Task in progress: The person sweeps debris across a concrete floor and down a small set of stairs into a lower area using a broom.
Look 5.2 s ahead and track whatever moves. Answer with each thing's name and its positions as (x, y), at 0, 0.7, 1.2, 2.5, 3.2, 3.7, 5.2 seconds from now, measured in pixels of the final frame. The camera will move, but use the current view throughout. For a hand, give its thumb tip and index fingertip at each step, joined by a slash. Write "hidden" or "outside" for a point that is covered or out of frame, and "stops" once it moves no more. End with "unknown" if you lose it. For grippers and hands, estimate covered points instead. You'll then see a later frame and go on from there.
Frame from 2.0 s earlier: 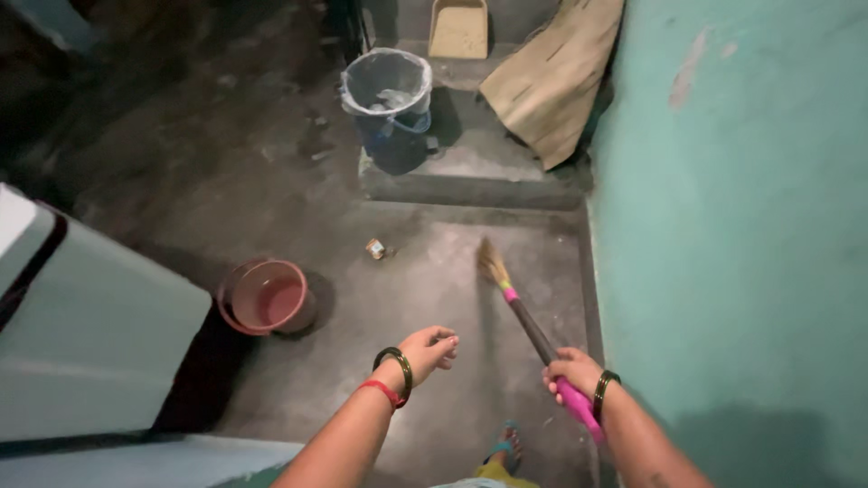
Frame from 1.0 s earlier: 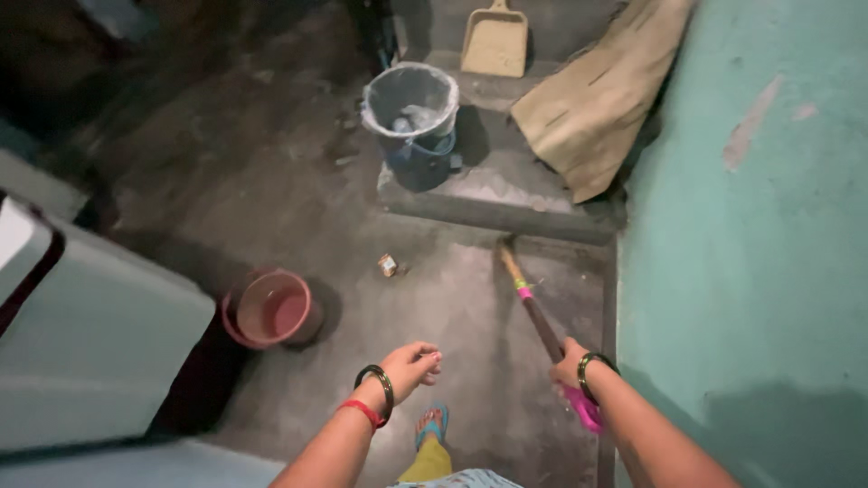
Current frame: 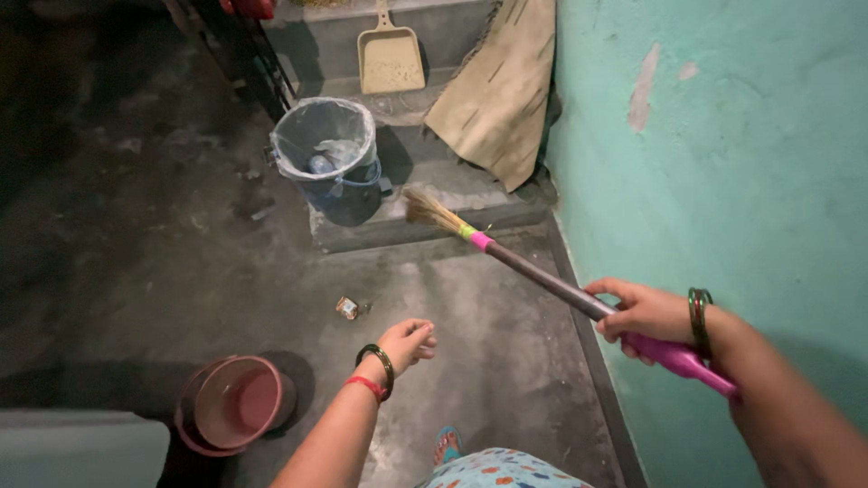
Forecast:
grass broom with pink handle: (551, 283) (559, 262) (513, 258) (506, 203) (539, 252) (554, 264) (489, 419)
left hand: (431, 325)/(434, 325) (458, 321)/(457, 319) (431, 337)/(431, 333) (407, 332)/(406, 332) (460, 327)/(458, 324) (459, 358)/(457, 353) (332, 441)/(330, 436)
right hand: (598, 331)/(582, 301) (601, 311)/(588, 279) (515, 298)/(525, 289) (550, 229)/(537, 216) (639, 289)/(595, 258) (618, 313)/(596, 281) (562, 378)/(547, 372)

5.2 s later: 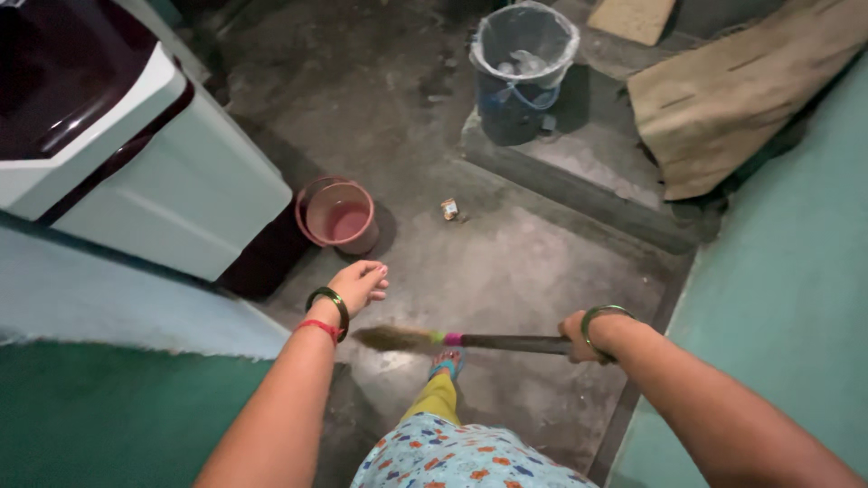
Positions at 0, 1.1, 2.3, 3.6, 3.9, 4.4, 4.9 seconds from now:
grass broom with pink handle: (499, 342) (513, 271) (477, 243) (575, 303) (526, 268) (582, 246) (592, 206)
small orange and white wrapper: (449, 209) (456, 189) (480, 156) (480, 156) (480, 156) (480, 156) (506, 154)
left hand: (383, 269)/(384, 269) (403, 216)/(404, 219) (387, 204)/(389, 210) (430, 215)/(431, 220) (421, 210)/(422, 215) (440, 205)/(441, 210) (435, 223)/(433, 228)
right hand: (582, 357)/(574, 348) (548, 322)/(560, 315) (499, 290)/(509, 283) (564, 353)/(590, 355) (530, 324)/(548, 318) (627, 295)/(629, 285) (644, 248)/(635, 236)

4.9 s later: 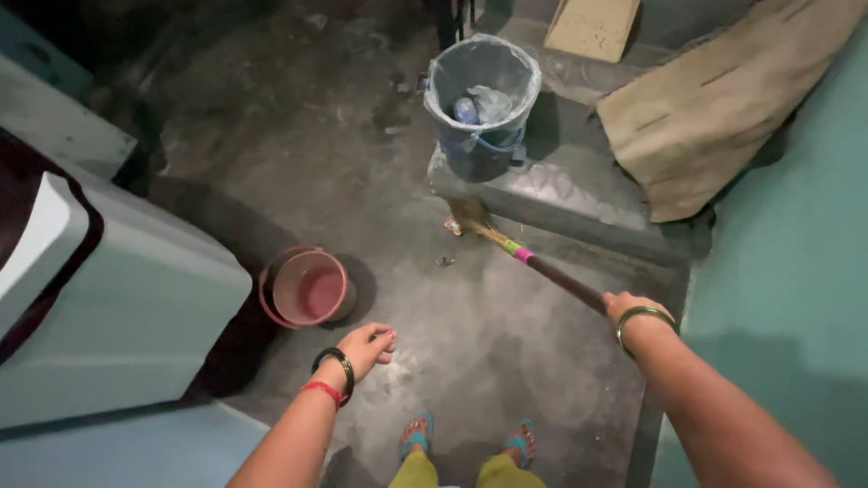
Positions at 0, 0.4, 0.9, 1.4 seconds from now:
grass broom with pink handle: (559, 277) (580, 292) (584, 298) (596, 295)
small orange and white wrapper: (453, 226) (428, 277) (440, 277) (440, 277)
left hand: (393, 333)/(392, 331) (440, 319)/(437, 314) (444, 330)/(440, 327) (439, 338)/(434, 333)
right hand: (624, 321)/(610, 303) (668, 321)/(641, 298) (653, 339)/(643, 313) (657, 345)/(652, 322)

